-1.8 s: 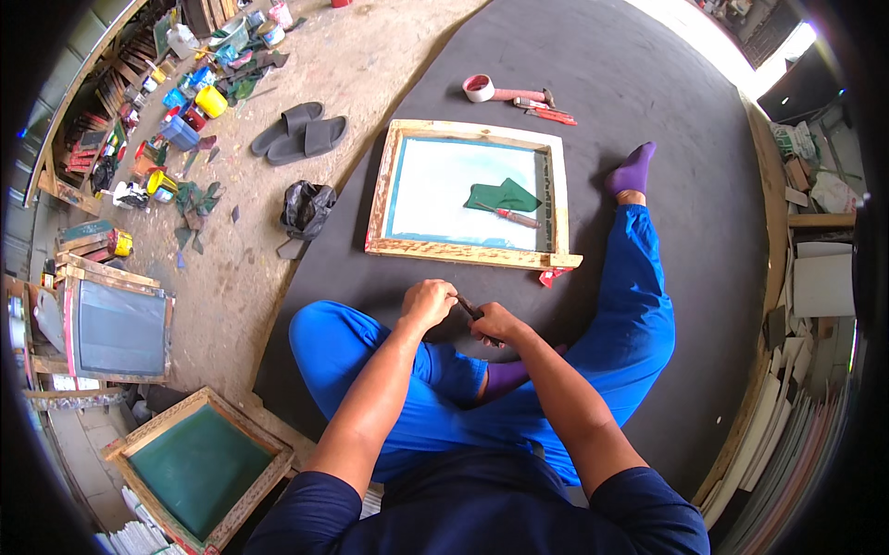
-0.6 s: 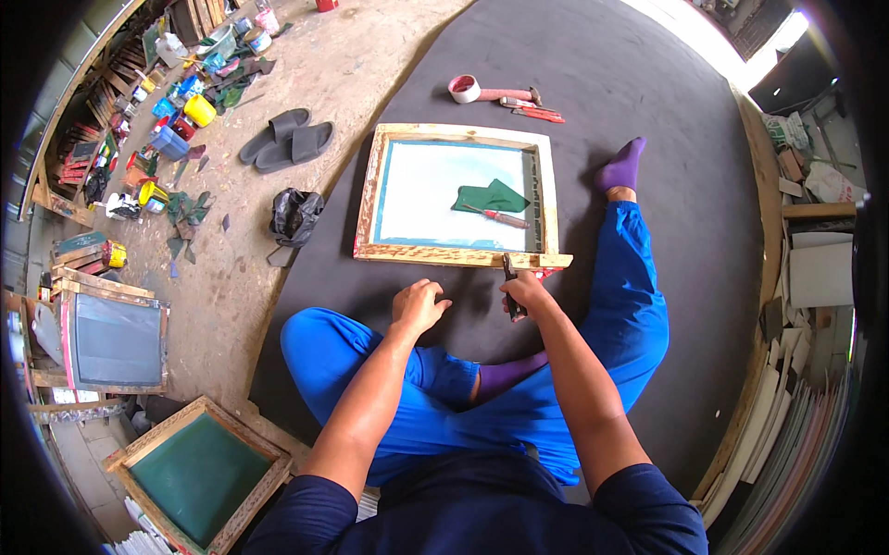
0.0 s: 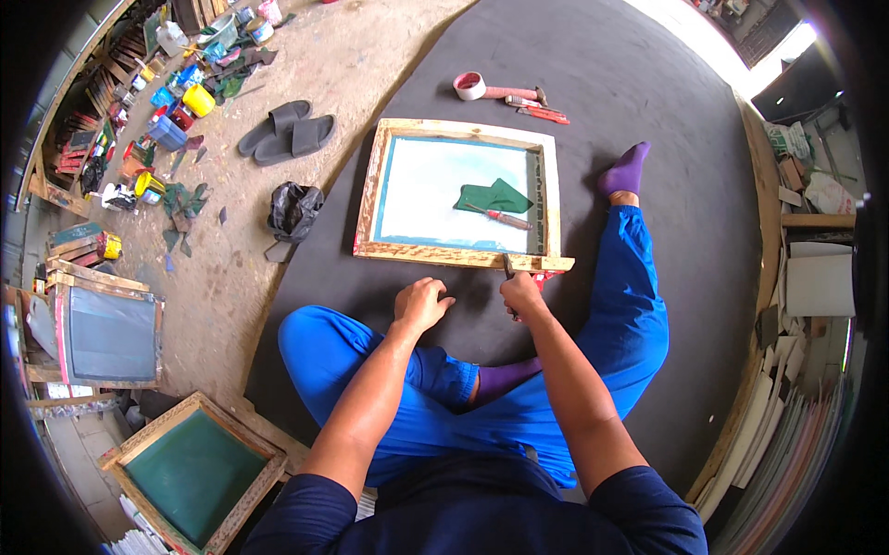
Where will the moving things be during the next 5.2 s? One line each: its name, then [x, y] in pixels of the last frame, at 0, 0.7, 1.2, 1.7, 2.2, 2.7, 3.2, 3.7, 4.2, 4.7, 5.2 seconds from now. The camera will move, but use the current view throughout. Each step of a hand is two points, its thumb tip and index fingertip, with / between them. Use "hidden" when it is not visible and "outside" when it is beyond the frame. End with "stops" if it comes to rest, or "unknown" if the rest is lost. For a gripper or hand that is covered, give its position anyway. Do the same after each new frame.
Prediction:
dark metal pliers: [513, 284] [501, 289] [467, 321] [496, 293] [493, 289] [491, 288] [470, 314] [481, 307] [501, 288] [506, 284] [493, 296]
left hand: [452, 301]/[442, 294] [446, 300]/[439, 292] [444, 297]/[443, 296] [438, 315]/[425, 311] [441, 314]/[428, 310] [443, 313]/[430, 312] [449, 296]/[446, 290] [437, 307]/[431, 305] [445, 310]/[430, 307] [450, 305]/[436, 305] [450, 297]/[443, 292]
right hand: [506, 288]/[507, 293] [492, 293]/[493, 297] [461, 330]/[460, 327] [485, 295]/[488, 300] [488, 293]/[490, 301] [486, 291]/[486, 295] [466, 324]/[462, 321] [470, 314]/[469, 307] [492, 285]/[496, 292] [498, 292]/[503, 297] [487, 301]/[490, 305]

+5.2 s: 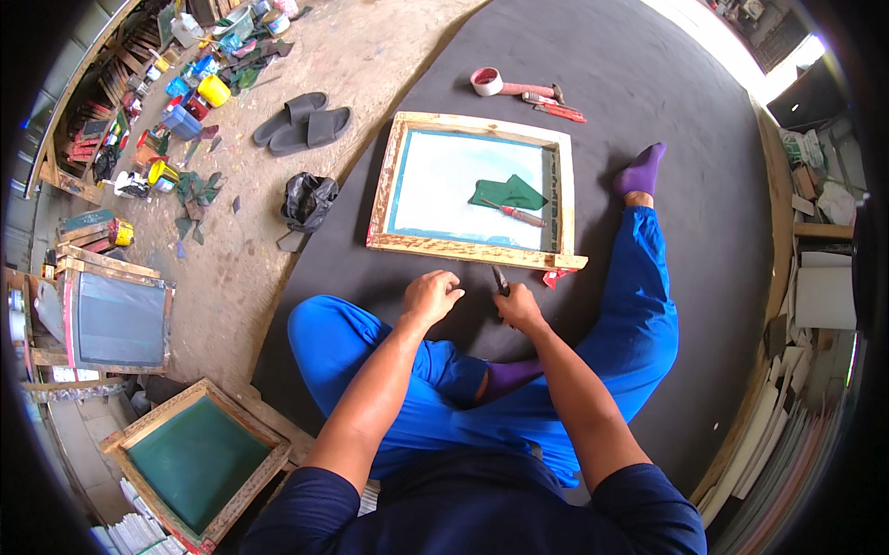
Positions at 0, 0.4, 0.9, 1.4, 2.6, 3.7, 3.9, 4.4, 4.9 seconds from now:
dark metal pliers: [504, 291] [485, 312] [507, 285] [515, 278] [482, 311] [521, 277] [523, 275] [517, 281] [482, 313]
left hand: [462, 291]/[455, 286] [462, 289]/[464, 286] [452, 308]/[443, 303] [456, 306]/[446, 304] [458, 291]/[460, 289] [454, 303]/[443, 300] [457, 301]/[445, 298] [461, 297]/[451, 295] [460, 291]/[457, 288]
right hand: [498, 296]/[502, 301] [480, 321]/[481, 322] [497, 281]/[498, 286] [503, 278]/[504, 288] [479, 322]/[483, 322] [513, 278]/[517, 286] [517, 279]/[515, 289] [507, 285]/[505, 286] [475, 319]/[476, 322]

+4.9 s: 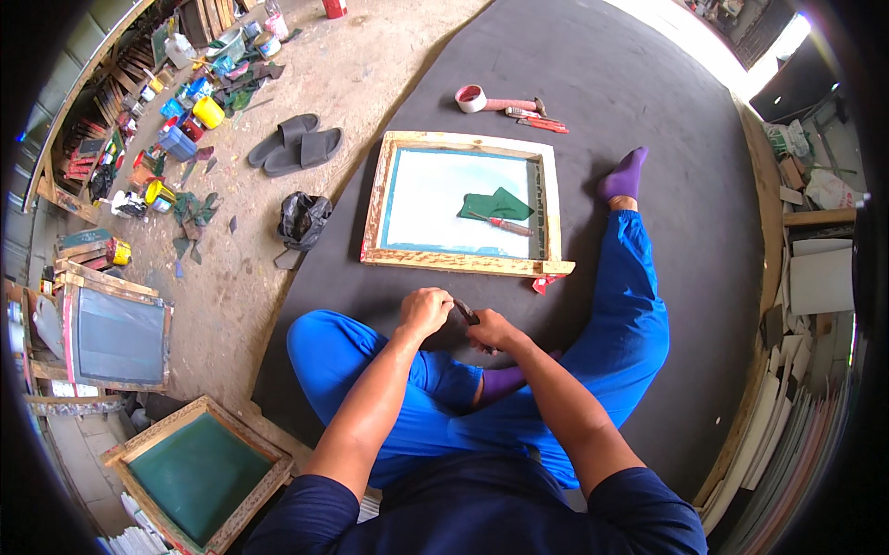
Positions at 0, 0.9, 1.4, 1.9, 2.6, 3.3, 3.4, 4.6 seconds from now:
dark metal pliers: [475, 323] [515, 286] [510, 287] [474, 316] [481, 302] [486, 294] stops
left hand: [452, 303]/[450, 300] [447, 315]/[437, 313] [450, 314]/[439, 312] [453, 300]/[451, 292] [435, 312]/[435, 312] [441, 313]/[437, 313] [442, 314]/[437, 313] [448, 309]/[434, 312]
right hand: [469, 330]/[470, 333] [503, 286]/[509, 290] [506, 290]/[509, 300] [473, 323]/[473, 326] [472, 293]/[463, 298] [480, 295]/[485, 300] stops

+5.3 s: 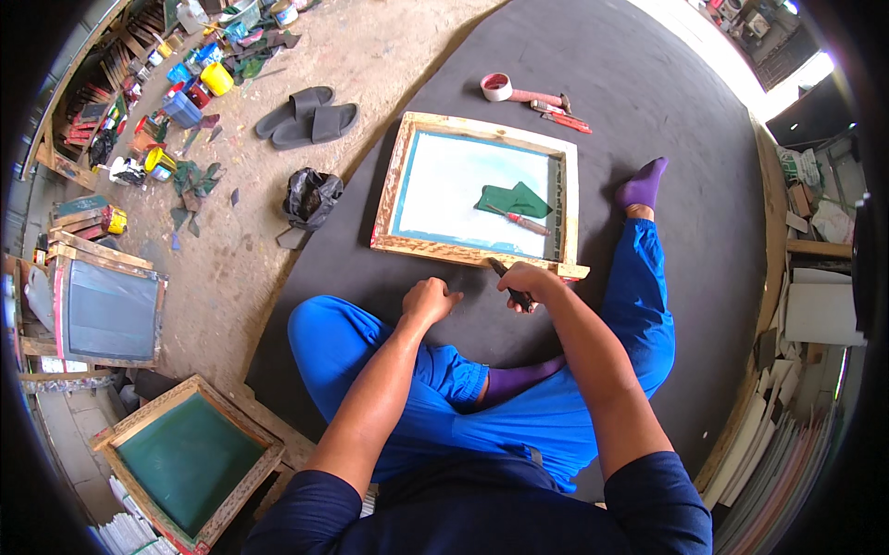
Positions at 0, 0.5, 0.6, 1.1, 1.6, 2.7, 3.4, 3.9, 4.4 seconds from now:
dark metal pliers: [513, 284] [500, 287] [493, 295] [482, 320] [509, 284] [511, 282] [469, 307] [467, 322] [510, 281]
left hand: [461, 297]/[445, 301] [459, 294]/[448, 296] [458, 291]/[453, 288] [458, 291]/[458, 288] [449, 303]/[444, 302] [455, 301]/[448, 300] [454, 281]/[449, 291] [445, 286]/[440, 290] [452, 292]/[438, 294]
right hand: [500, 286]/[506, 293] [495, 290]/[499, 292] [488, 299]/[492, 299] [471, 321]/[475, 326] [501, 290]/[502, 292] [502, 288]/[505, 294] [470, 313]/[474, 308] [458, 322]/[462, 326] [498, 278]/[505, 291]

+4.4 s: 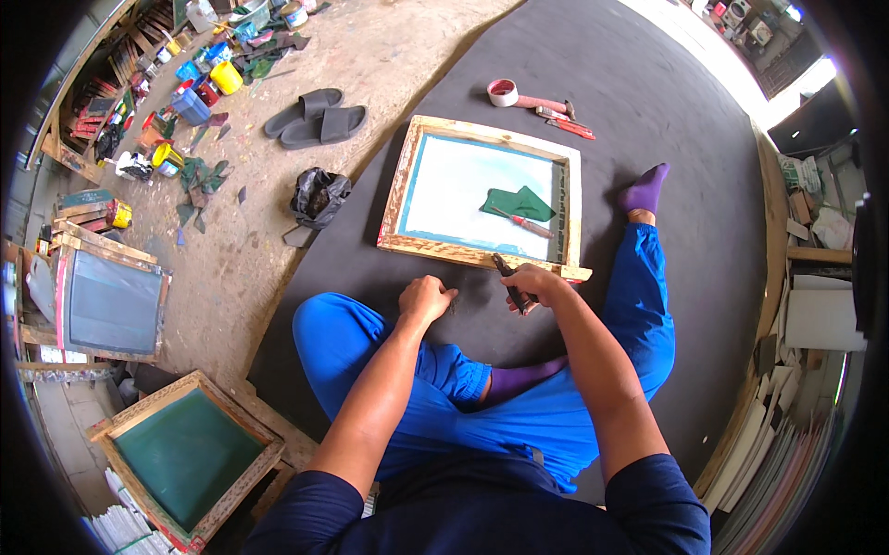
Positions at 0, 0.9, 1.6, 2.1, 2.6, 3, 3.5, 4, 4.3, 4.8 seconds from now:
dark metal pliers: [513, 283] [507, 283] [480, 320] [496, 290] [496, 286] [496, 289] [471, 308] [492, 301] [500, 291] [506, 290]
left hand: [456, 293]/[442, 295] [458, 290]/[445, 294] [456, 289]/[456, 288] [452, 303]/[443, 300] [462, 300]/[451, 297] [465, 289]/[458, 282] [456, 284]/[456, 284] [448, 305]/[438, 293] [461, 299]/[449, 288] [464, 299]/[449, 289]
right hand: [501, 280]/[507, 293] [502, 286]/[509, 297] [477, 326]/[478, 329] [484, 292]/[490, 300] [488, 290]/[492, 300] [484, 293]/[486, 299] [466, 316]/[469, 318] [481, 301]/[486, 310] [487, 290]/[493, 297] [491, 290]/[501, 300]

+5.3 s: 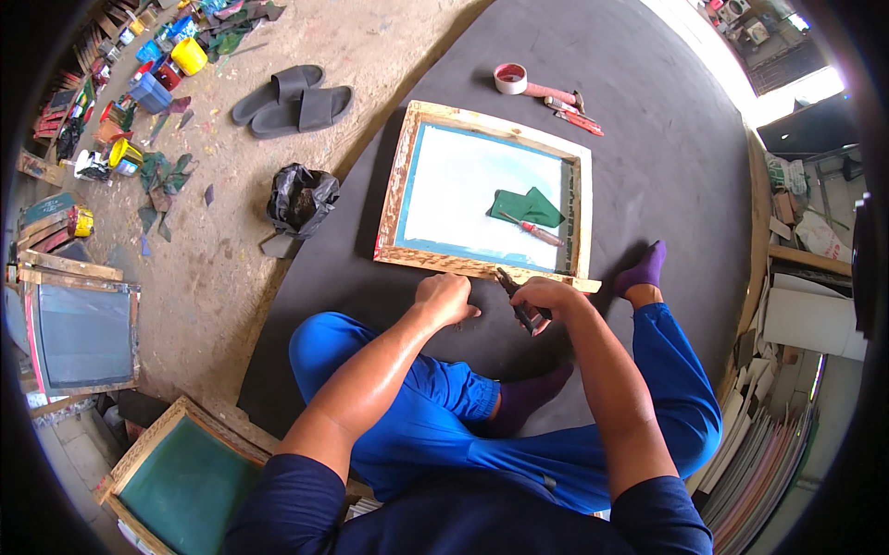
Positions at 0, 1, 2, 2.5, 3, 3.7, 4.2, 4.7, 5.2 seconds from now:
dark metal pliers: [518, 298] [519, 296] [484, 314] [499, 304] [497, 299] [491, 305] [490, 315] [494, 298] [493, 294]
left hand: [476, 314]/[456, 304] [482, 315]/[458, 304] [469, 296]/[468, 288] [452, 306]/[444, 298] [462, 318]/[445, 301] [465, 302]/[454, 294] [457, 292]/[454, 291] [456, 321]/[442, 304] [457, 313]/[441, 300]
right hand: [511, 300]/[515, 310] [511, 299]/[520, 306] [480, 326]/[481, 316] [490, 315]/[495, 317] [496, 308]/[497, 316] [484, 314]/[484, 310] [483, 325]/[483, 325] [481, 302]/[486, 304] [495, 300]/[487, 292]

